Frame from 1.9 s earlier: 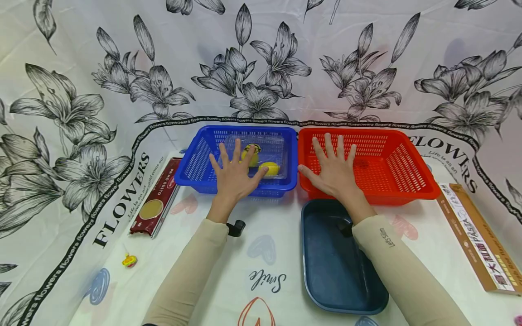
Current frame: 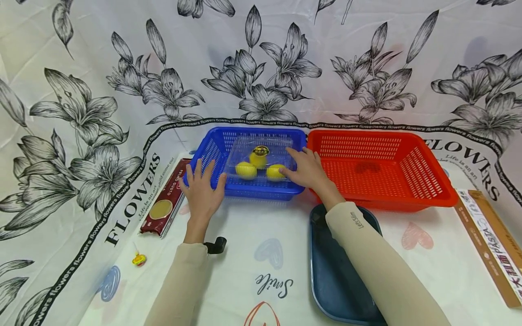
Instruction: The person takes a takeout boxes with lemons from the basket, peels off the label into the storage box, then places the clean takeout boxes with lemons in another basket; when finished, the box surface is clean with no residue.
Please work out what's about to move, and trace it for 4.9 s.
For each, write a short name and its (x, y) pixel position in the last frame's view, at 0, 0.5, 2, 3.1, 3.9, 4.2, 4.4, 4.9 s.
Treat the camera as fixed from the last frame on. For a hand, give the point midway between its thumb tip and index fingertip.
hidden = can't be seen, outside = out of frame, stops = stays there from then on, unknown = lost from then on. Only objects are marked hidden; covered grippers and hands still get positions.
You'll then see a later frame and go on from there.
clear plastic takeout box with lemons: (261, 159) (261, 159) (261, 159) (261, 159) (261, 159) (240, 156) stops
round black and gold label sticker: (261, 150) (261, 150) (261, 150) (261, 150) (261, 150) (240, 148) stops
left hand: (212, 167) (192, 170) stops
right hand: (278, 159) (276, 157) (268, 149) (266, 144) (262, 149) (260, 151) stops

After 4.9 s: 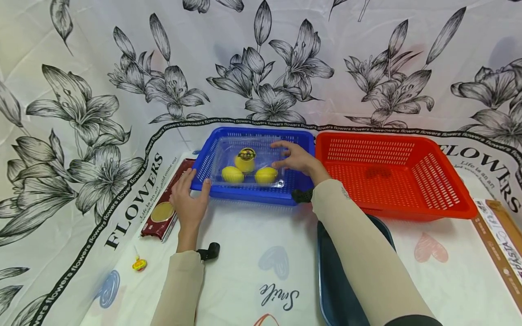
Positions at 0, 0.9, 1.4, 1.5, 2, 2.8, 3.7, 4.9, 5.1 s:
clear plastic takeout box with lemons: (249, 162) (254, 155) (254, 151) (255, 151) (265, 152) (279, 157) (278, 187) (259, 236) (259, 242)
round black and gold label sticker: (246, 153) (252, 148) (252, 144) (253, 143) (264, 143) (279, 149) (277, 179) (257, 231) (256, 237)
right hand: (266, 156) (271, 146) (274, 143) (276, 142) (290, 143) (309, 150) (311, 182) (291, 232) (289, 236)

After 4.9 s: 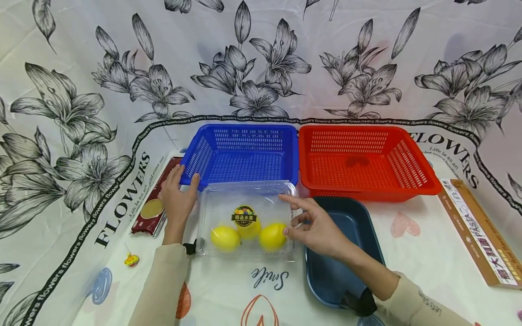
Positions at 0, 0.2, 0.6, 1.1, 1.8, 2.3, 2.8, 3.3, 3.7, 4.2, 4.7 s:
left hand: (183, 170) (182, 170) (183, 169) (183, 169) (185, 170) (203, 164) (226, 194) (230, 215) stops
right hand: (277, 216) (274, 220) (275, 224) (275, 225) (276, 220) (283, 208) (284, 203) (280, 202) (269, 203) (244, 214) (241, 218)

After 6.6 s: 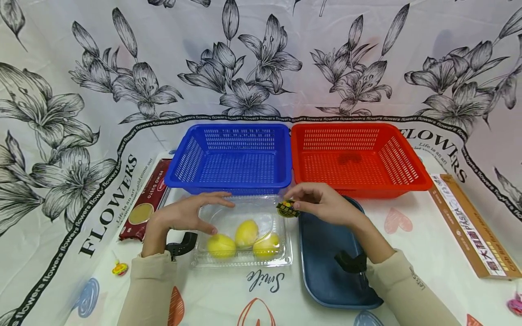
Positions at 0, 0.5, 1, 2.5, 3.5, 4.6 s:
round black and gold label sticker: (287, 208) (312, 213) (317, 224) stops
right hand: (284, 204) (309, 209) (312, 218) (314, 214) (394, 176) (411, 169)

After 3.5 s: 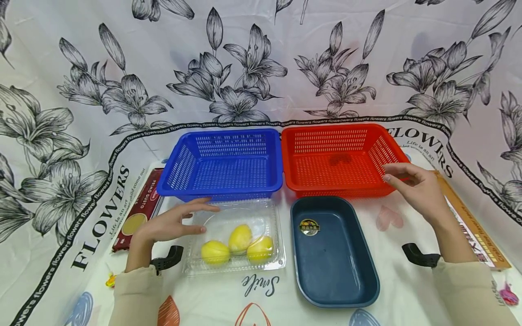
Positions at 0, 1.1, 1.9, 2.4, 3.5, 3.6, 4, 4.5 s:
clear plastic takeout box with lemons: (236, 236) (236, 237) (238, 239) (237, 240) (254, 215) (258, 211) (274, 190) (296, 170)
left hand: (206, 221) (203, 217) (204, 218) (201, 217) (213, 191) (217, 187) (234, 168) (257, 148)
right hand: (381, 175) (397, 166) stops

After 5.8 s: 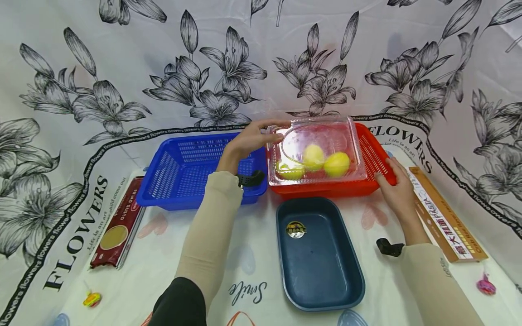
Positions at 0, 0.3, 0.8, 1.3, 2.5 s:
clear plastic takeout box with lemons: (315, 151) (321, 149) (324, 152) (326, 155) (329, 156)
left hand: (282, 130) (290, 127) (298, 132) (300, 136) (301, 140)

